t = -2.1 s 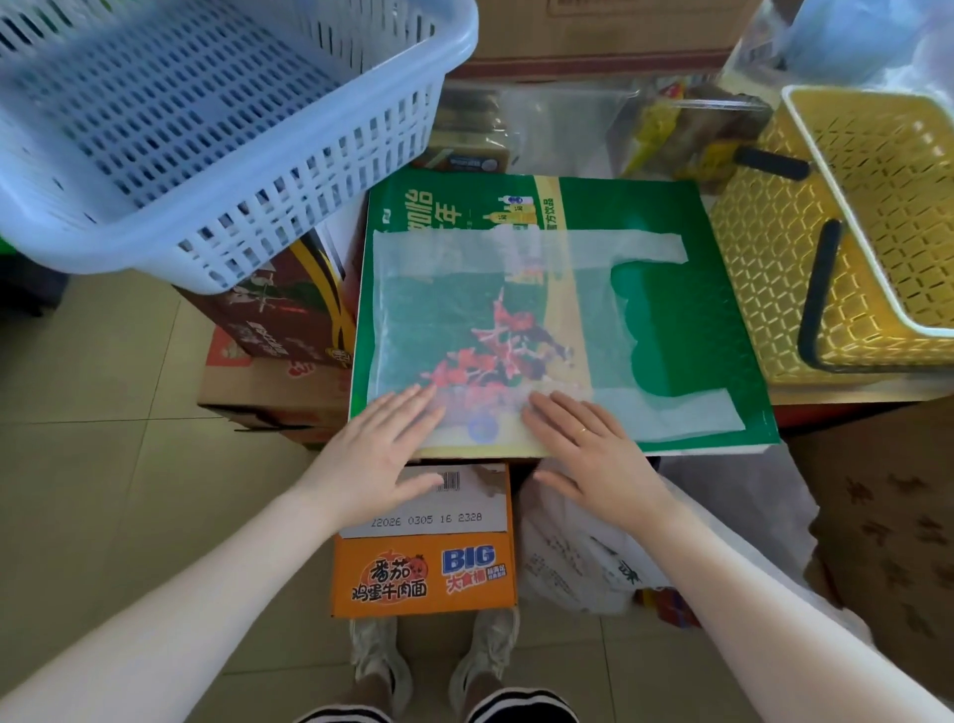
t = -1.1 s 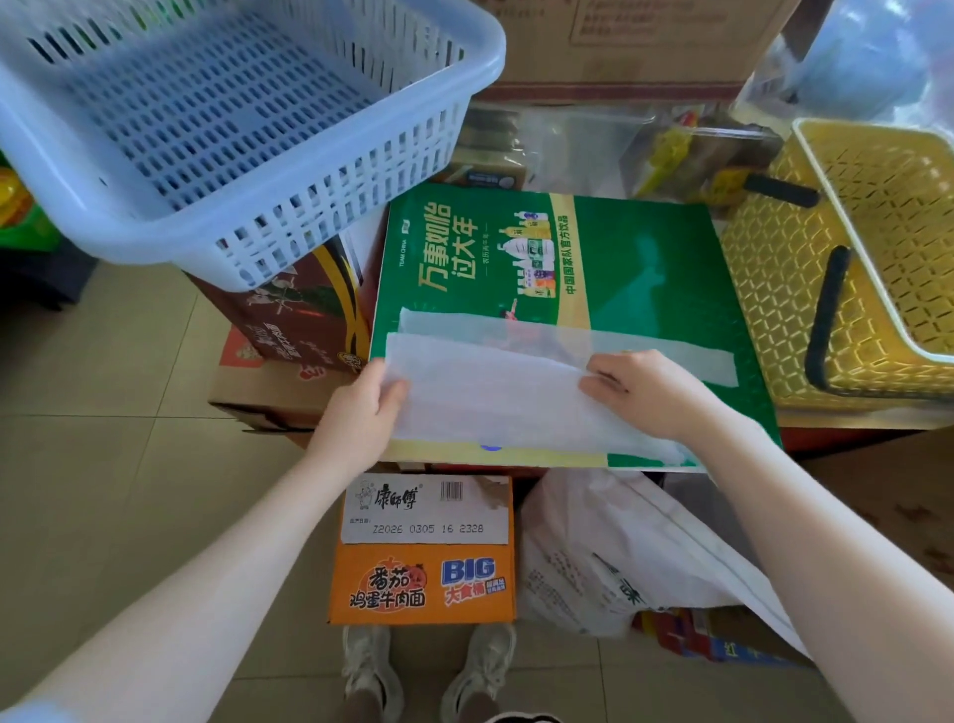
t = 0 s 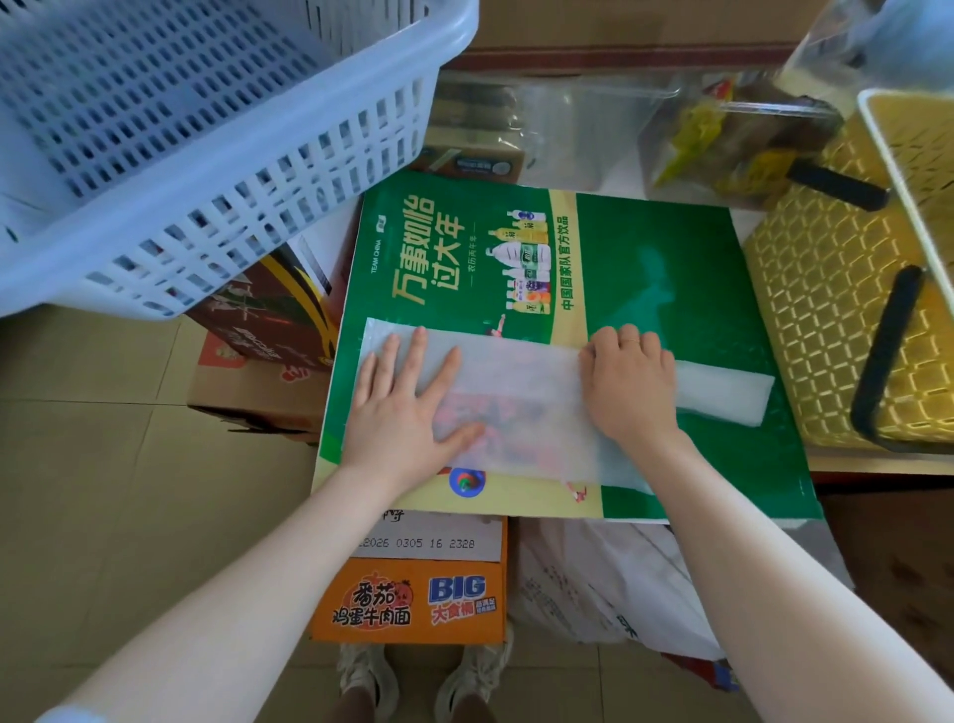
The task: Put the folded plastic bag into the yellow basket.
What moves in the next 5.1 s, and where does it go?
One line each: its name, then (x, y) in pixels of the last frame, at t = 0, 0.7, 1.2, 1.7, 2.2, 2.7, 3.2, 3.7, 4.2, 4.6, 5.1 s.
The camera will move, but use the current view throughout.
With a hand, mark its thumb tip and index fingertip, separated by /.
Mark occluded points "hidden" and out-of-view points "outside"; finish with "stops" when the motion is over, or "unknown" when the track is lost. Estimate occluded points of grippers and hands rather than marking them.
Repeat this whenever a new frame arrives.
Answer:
translucent white plastic bag: (522, 405) (524, 405) (511, 401) (528, 405) (532, 416) (560, 471) (545, 393) (537, 386) (528, 387) (527, 382) (530, 379)
left hand: (483, 420)/(454, 339) (494, 451)/(453, 336) (633, 454)/(585, 345) (492, 441)/(421, 342) (508, 416)/(469, 353) (608, 478)/(604, 393) (564, 489)/(536, 433) (504, 419)/(516, 379) (562, 364)/(565, 319) (526, 456)/(527, 402) (502, 467)/(513, 441)
right hand: (594, 349)/(607, 355) (565, 379)/(592, 328) (636, 391)/(691, 349) (637, 392)/(688, 352) (616, 408)/(653, 408) (664, 541)/(661, 545) (600, 380)/(633, 425) (596, 352)/(607, 383) (553, 424)/(560, 375) (552, 442)/(574, 356) (574, 415)/(570, 354)

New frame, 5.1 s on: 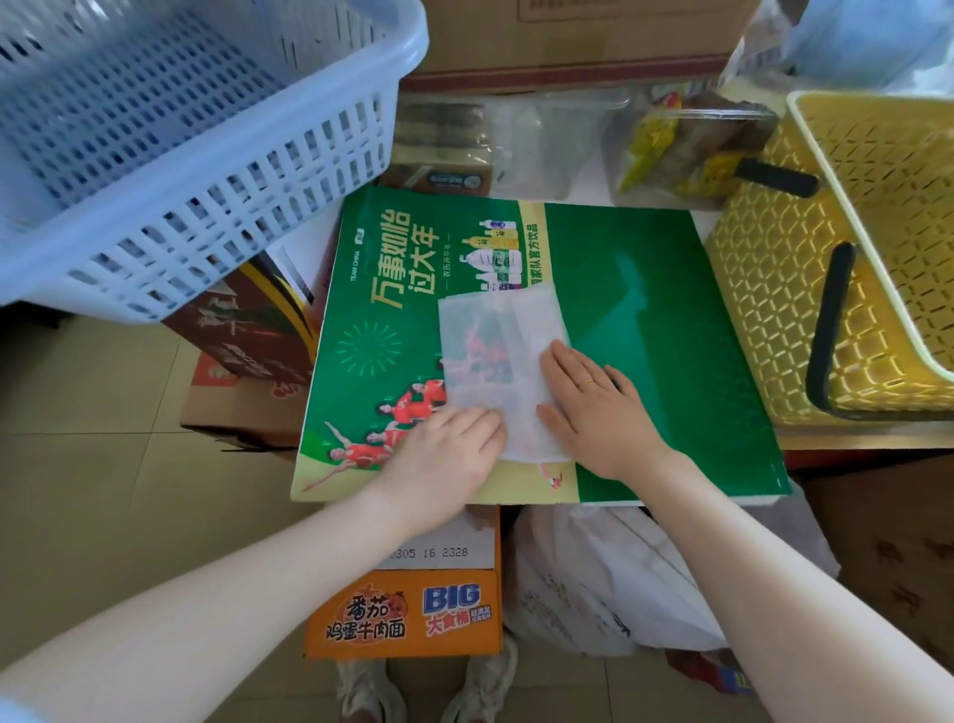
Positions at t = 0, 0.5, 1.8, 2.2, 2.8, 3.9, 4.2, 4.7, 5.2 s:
translucent white plastic bag: (507, 376) (497, 408) (492, 404) (477, 407) (493, 406) (437, 523) (614, 504) outside (819, 330)
left hand: (479, 457)/(490, 434) (440, 429)/(455, 429) (476, 439)/(458, 380) (485, 444)/(462, 366) (477, 413)/(464, 352) (446, 460)/(441, 453) (628, 412)/(626, 365) (828, 291)/(820, 287) (808, 299)/(798, 303)
right hand: (545, 403)/(542, 348) (555, 494)/(537, 450) (552, 362)/(578, 372) (495, 400)/(502, 352) (525, 396)/(528, 342) (465, 526)/(464, 563) (623, 514)/(645, 541) outside (840, 320)/(850, 310)

